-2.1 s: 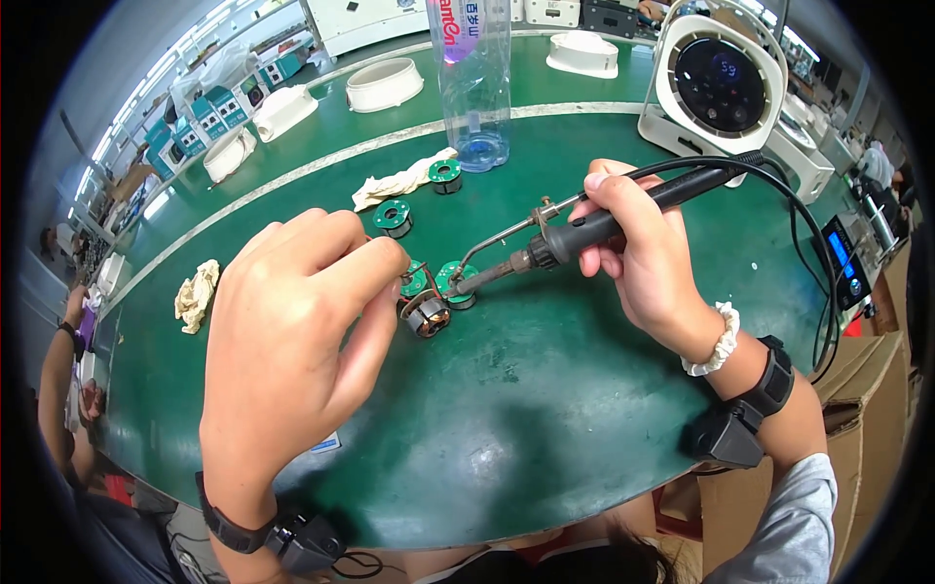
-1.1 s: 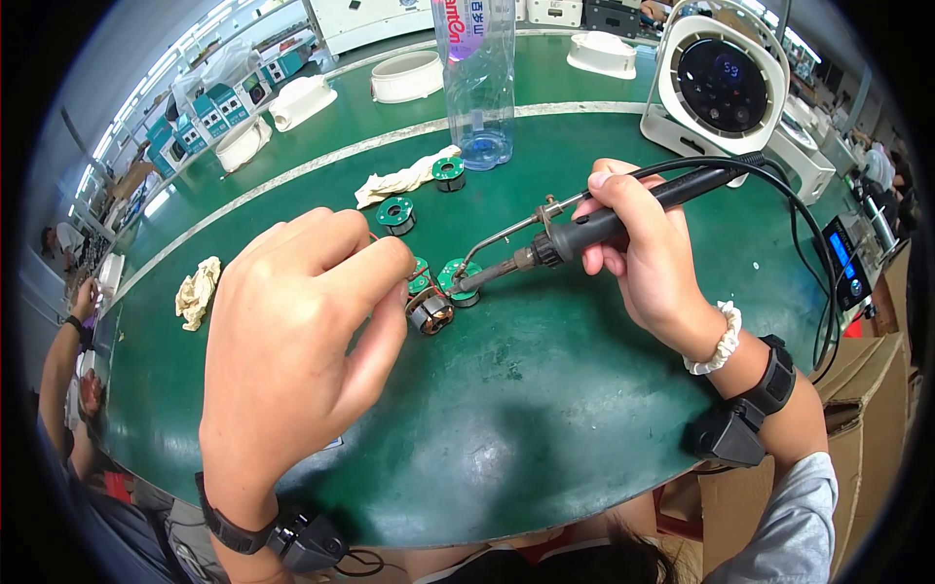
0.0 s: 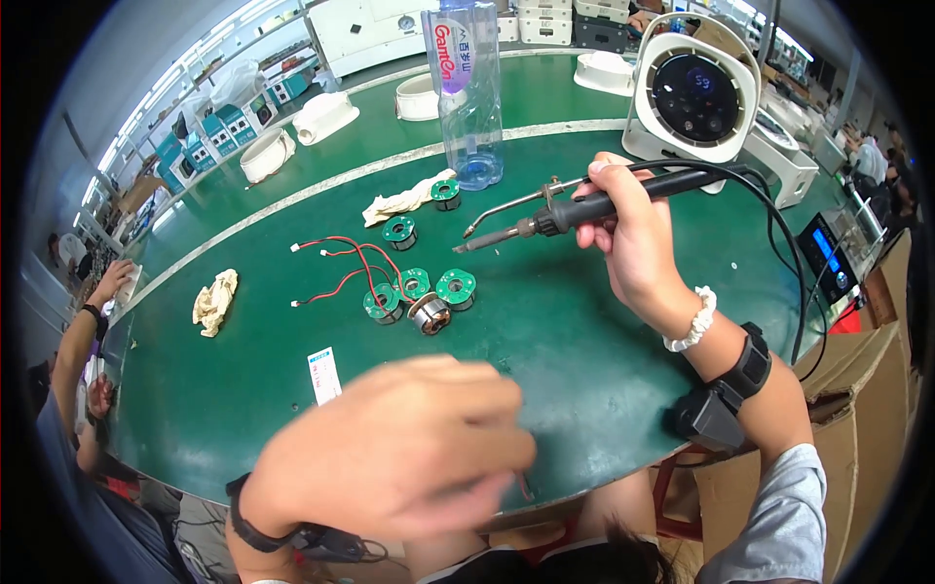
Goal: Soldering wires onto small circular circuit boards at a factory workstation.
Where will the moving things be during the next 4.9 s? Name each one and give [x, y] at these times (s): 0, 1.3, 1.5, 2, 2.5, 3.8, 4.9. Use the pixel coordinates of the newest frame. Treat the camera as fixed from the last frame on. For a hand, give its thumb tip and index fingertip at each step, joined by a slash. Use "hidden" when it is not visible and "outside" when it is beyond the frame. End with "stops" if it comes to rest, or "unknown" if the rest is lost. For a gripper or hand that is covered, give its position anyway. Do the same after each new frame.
black soldering iron: [587, 210] [607, 181] [609, 176] [584, 229] [577, 242] [571, 249] [608, 197]
round green circuit board motor: [428, 314] [428, 303] [466, 303] [466, 307] [459, 307] hidden [465, 316]
red and black wire lead: [373, 250] [426, 286] [347, 246] [442, 301] [332, 252] hidden [318, 224]
left hand: [496, 474]/[511, 463] [408, 268]/[414, 258] [435, 287]/[441, 280] [409, 304]/[411, 296] [430, 314]/[417, 302] unknown

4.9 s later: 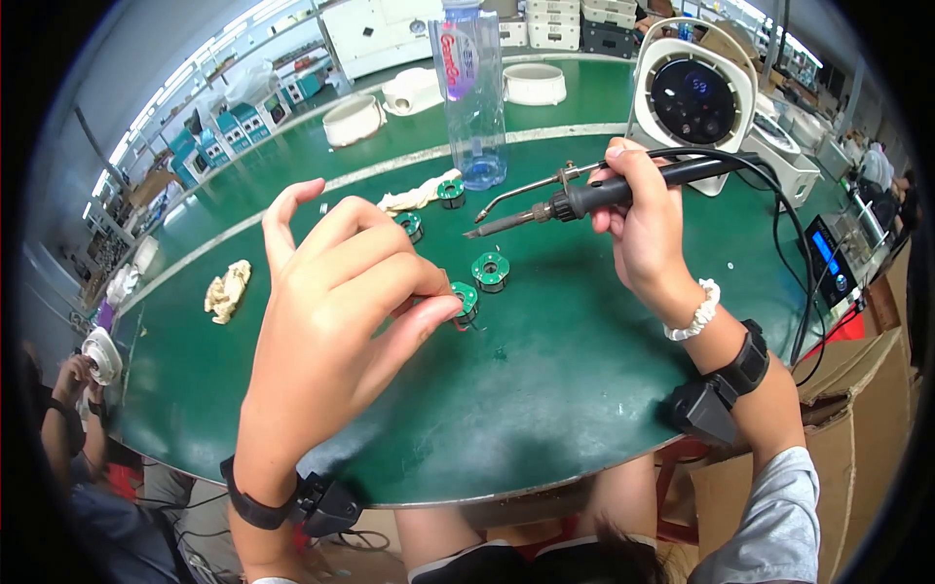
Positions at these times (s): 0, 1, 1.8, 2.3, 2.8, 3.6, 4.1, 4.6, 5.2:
black soldering iron: [599, 196] [615, 176] [592, 209] [568, 244] [566, 245] [564, 251] stops
round green circuit board motor: [462, 304] [479, 323] stops
red and black wire lead: hidden [322, 222] [388, 267] [435, 298] [400, 284] [426, 303] [431, 306] stops
left hand: [443, 304]/[428, 295] [384, 290]/[391, 267] [411, 270]/[402, 269] [418, 285]/[400, 291] [407, 288]/[395, 283] [399, 302]/[390, 301] [403, 302]/[388, 304] unknown
right hand: [616, 144]/[608, 178] [637, 130]/[628, 165] [603, 158]/[600, 196] [567, 188]/[571, 235] [567, 190]/[569, 234] [565, 194]/[569, 240] stops

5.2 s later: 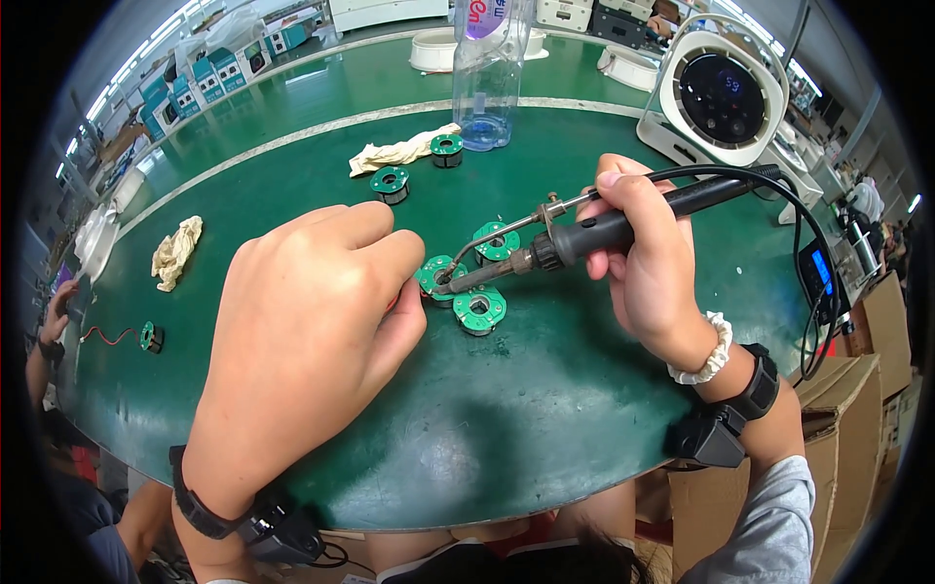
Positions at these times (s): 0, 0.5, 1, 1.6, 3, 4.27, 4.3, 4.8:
black soldering iron: [599, 234] [599, 236] [597, 233] [603, 224] [645, 153] [666, 151] [659, 156] [632, 194]
round green circuit board motor: [403, 290] [403, 290] [403, 290] [403, 290] [403, 290] [492, 267] [495, 272] [480, 272]
red and black wire lead: [424, 293] [424, 294] [424, 294] hidden [542, 581] hidden hidden hidden
red and black wire lead: hidden hidden hidden hidden [384, 248] [465, 269] [460, 269] [450, 253]
right hand: [611, 164]/[606, 220] [609, 166]/[609, 222] [611, 163]/[608, 218] [624, 154]/[614, 204] [670, 110]/[654, 143] [689, 107]/[671, 129] [684, 108]/[665, 132] [643, 133]/[634, 173]

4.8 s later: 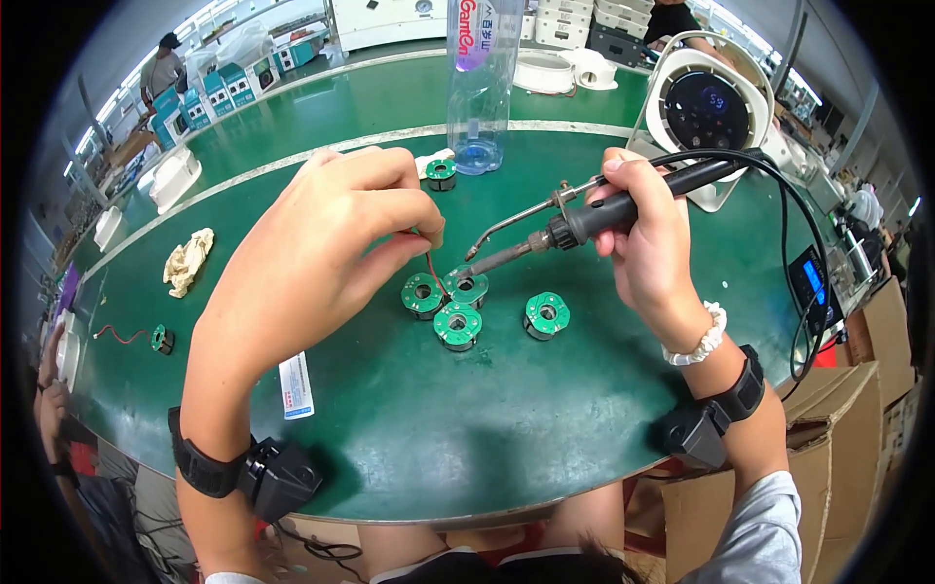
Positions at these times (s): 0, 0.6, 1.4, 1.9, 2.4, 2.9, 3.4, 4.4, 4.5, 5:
black soldering iron: [605, 215] [594, 228] [588, 236] [584, 239] [605, 216] [619, 191] [624, 185] [619, 196] [620, 194] [623, 190]
round green circuit board motor: [162, 340] [162, 340] [162, 340] [162, 340] [162, 340] [162, 340] [162, 340] [233, 298] [249, 281] [465, 248]
red and black wire lead: [434, 270] [402, 254] [411, 260] [412, 266] [410, 264] hidden hidden hidden hidden hidden
left hand: [399, 245]/[410, 235] [424, 275]/[416, 261] [432, 284]/[418, 267] [435, 291]/[415, 274] [430, 288]/[412, 273] outside [460, 548]/[457, 537] [192, 268]/[186, 289] [205, 260]/[198, 282] [451, 214]/[438, 231]
right hand: [614, 156]/[606, 195] [601, 169]/[597, 205] [594, 175]/[594, 218] [592, 178]/[593, 223] [624, 159]/[615, 193] [639, 147]/[633, 182] [646, 147]/[635, 171] [638, 154]/[633, 185] [638, 152]/[633, 184] [640, 144]/[634, 183]

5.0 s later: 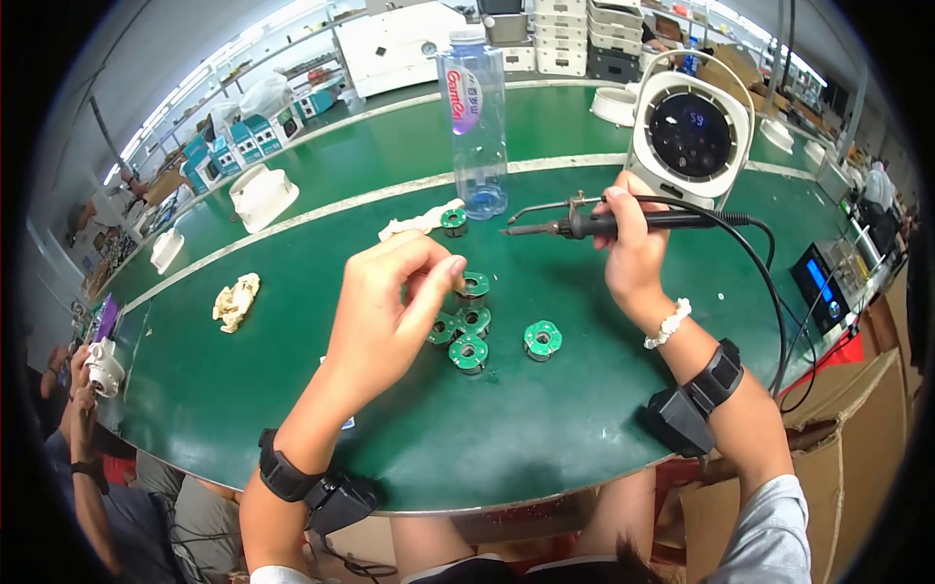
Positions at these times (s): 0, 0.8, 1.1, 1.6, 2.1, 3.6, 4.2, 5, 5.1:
black soldering iron: [602, 225] [588, 253] [587, 254] [584, 256] [579, 259] [611, 212] [616, 217] [621, 214] [625, 207]
round green circuit board motor: [472, 288] [467, 304] [468, 305] [468, 306] hidden [470, 307] stops
round green circuit board motor with wire: hidden hidden hidden [198, 329] [198, 329] [198, 329] [246, 317] [392, 285] [463, 322]
left hand: [454, 265]/[446, 277] [434, 292]/[421, 303] stops
right hand: [613, 182]/[612, 217] [598, 196]/[598, 232] unknown

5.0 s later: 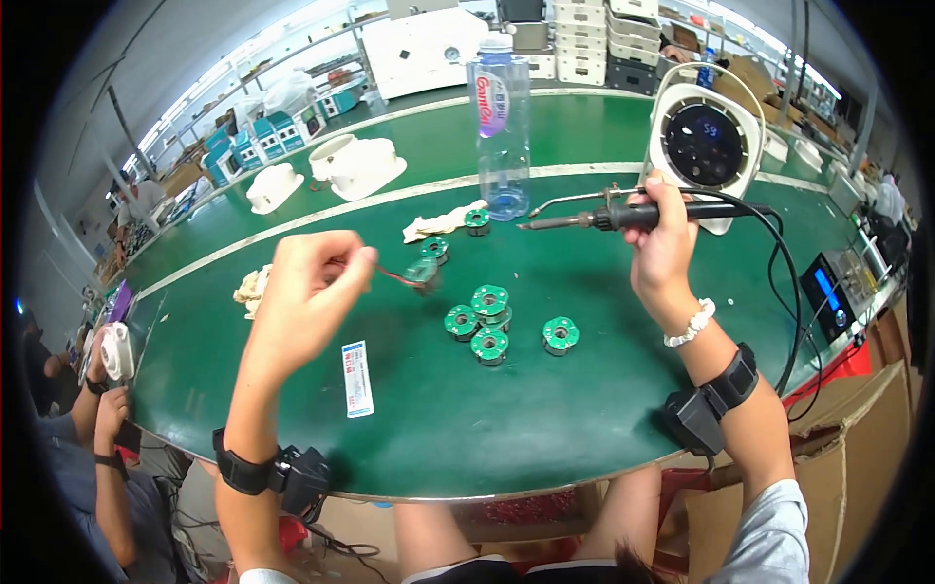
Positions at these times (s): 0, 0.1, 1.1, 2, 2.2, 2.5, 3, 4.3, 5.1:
black soldering iron: [637, 218] [641, 212] [621, 226] [599, 252] [599, 252] [598, 253] [598, 254] [596, 262] [594, 263]
round green circuit board motor with wire: [422, 273] [490, 308] [505, 298] [499, 299] [501, 298] [501, 298] [499, 301] [494, 304] hidden
left hand: [365, 252]/[345, 282] [426, 256]/[398, 289] [465, 273]/[451, 275] [463, 281]/[447, 284] stops
right hand: [656, 176]/[644, 196] [660, 173]/[648, 194] [629, 180]/[618, 200] [600, 206]/[599, 232] [600, 207]/[599, 240] [600, 206]/[599, 239] [598, 209]/[598, 236] [598, 212]/[606, 252] [597, 212]/[607, 251]

